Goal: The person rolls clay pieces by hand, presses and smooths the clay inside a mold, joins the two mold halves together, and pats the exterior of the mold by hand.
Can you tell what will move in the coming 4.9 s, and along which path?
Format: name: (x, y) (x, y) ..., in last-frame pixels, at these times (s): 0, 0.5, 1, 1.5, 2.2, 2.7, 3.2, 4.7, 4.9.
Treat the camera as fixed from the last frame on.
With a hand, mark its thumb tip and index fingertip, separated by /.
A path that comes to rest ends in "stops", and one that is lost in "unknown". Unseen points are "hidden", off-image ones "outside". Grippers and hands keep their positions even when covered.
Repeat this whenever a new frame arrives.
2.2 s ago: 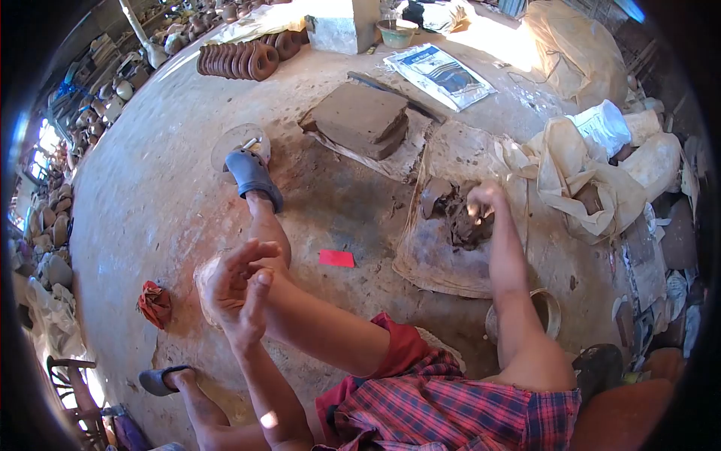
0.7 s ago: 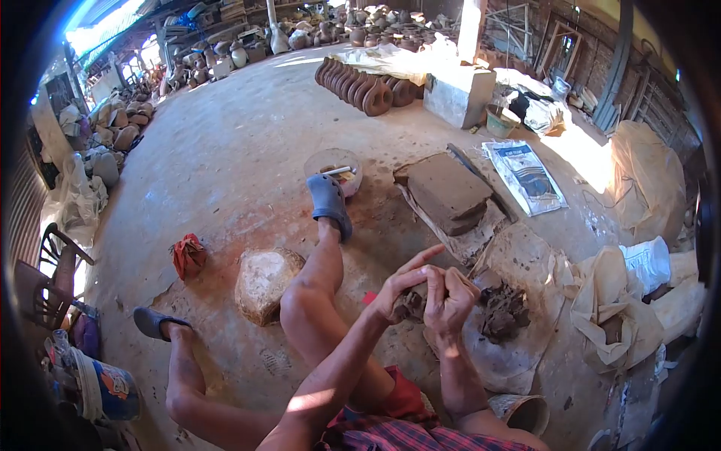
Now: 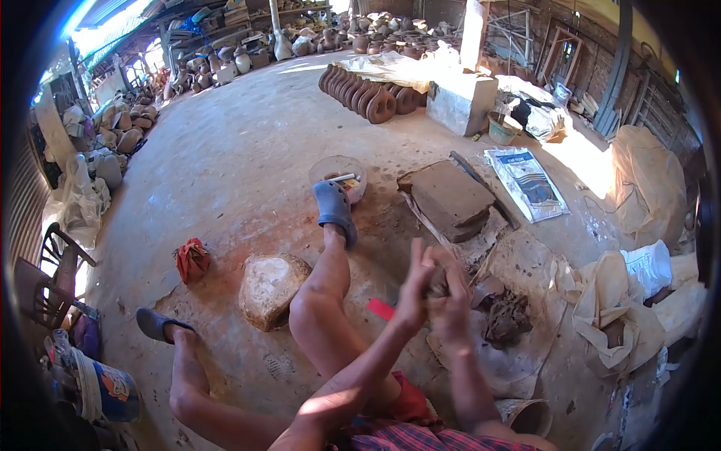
piece of brown clay: (437, 283) (413, 235) (412, 298) (404, 299) (408, 301) (407, 302) (416, 269) (408, 271) (408, 271)
left hand: (423, 262)/(416, 243) (317, 207)/(313, 165) (252, 281)/(231, 272) (258, 281)/(236, 274) (257, 283)/(235, 276) (257, 282)/(237, 275) (261, 283)/(238, 275) (255, 281)/(237, 274) (253, 285)/(235, 278)
right hand: (450, 271)/(456, 254) (418, 217)/(408, 232) (384, 285)/(401, 263) (378, 291)/(393, 264) (383, 299)/(399, 275) (384, 300)/(398, 276) (420, 255)/(434, 264) (391, 240)/(403, 212) (391, 253)/(400, 227)

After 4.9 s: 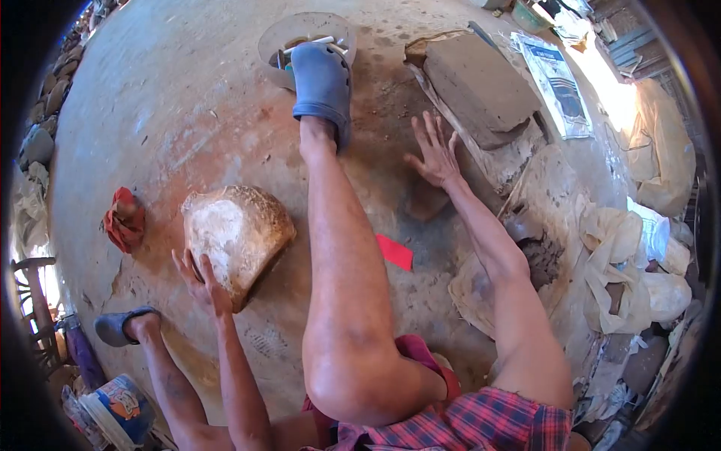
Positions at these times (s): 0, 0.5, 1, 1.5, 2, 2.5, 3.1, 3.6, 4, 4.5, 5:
piece of brown clay: (429, 196) (431, 196) (434, 196) (428, 203) (430, 202) (437, 191) (449, 190) (537, 309) (295, 385) (281, 294) (266, 276)
left hand: (198, 261)/(172, 254) (195, 249)/(171, 244) (195, 254)/(170, 247) (195, 257)/(170, 251) (196, 257)/(170, 252) (196, 257)/(171, 252) (203, 254)/(177, 249) (244, 311)/(229, 257) (235, 388)/(276, 350) (285, 317)/(272, 301) (257, 306)/(244, 306)

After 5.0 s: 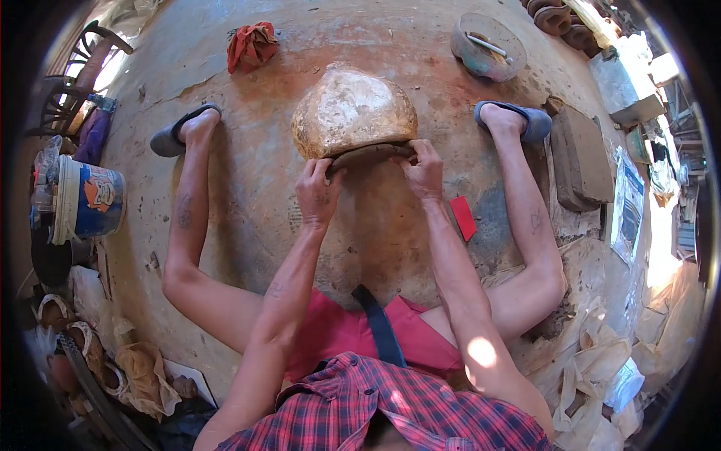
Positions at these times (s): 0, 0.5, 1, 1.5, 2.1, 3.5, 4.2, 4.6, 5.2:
piece of brown clay: (370, 154) (365, 154) (362, 153) (358, 155) (361, 156) (352, 155) (362, 156) (361, 156) (357, 152)
left hand: (342, 171)/(331, 162) (331, 160)/(312, 126) (334, 165)/(327, 127) (335, 162)/(329, 127) (338, 158)/(332, 122) (346, 159)/(344, 126) (329, 168)/(315, 128) (332, 167)/(315, 127) (336, 163)/(314, 120)
right hand: (392, 160)/(406, 145) (397, 154)/(407, 112) (395, 155)/(405, 113) (392, 152)/(385, 118) (388, 147)/(385, 115) (365, 152)/(366, 121) (392, 156)/(413, 117) (390, 159)/(414, 114) (393, 154)/(390, 110)

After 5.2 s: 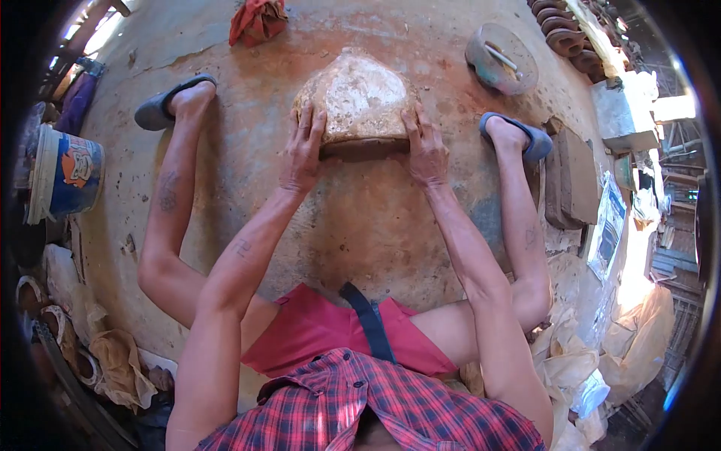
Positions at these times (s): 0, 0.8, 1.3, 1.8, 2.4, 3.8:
left hand: (339, 157)/(324, 109) (347, 160)/(342, 115) (360, 158)/(344, 116) (346, 158)/(342, 114) (336, 156)/(336, 112) (334, 151)/(336, 115)
right hand: (397, 154)/(405, 110) (382, 155)/(397, 110) (379, 149)/(392, 114) (364, 151)/(395, 113) (387, 150)/(401, 116) (398, 147)/(411, 111)

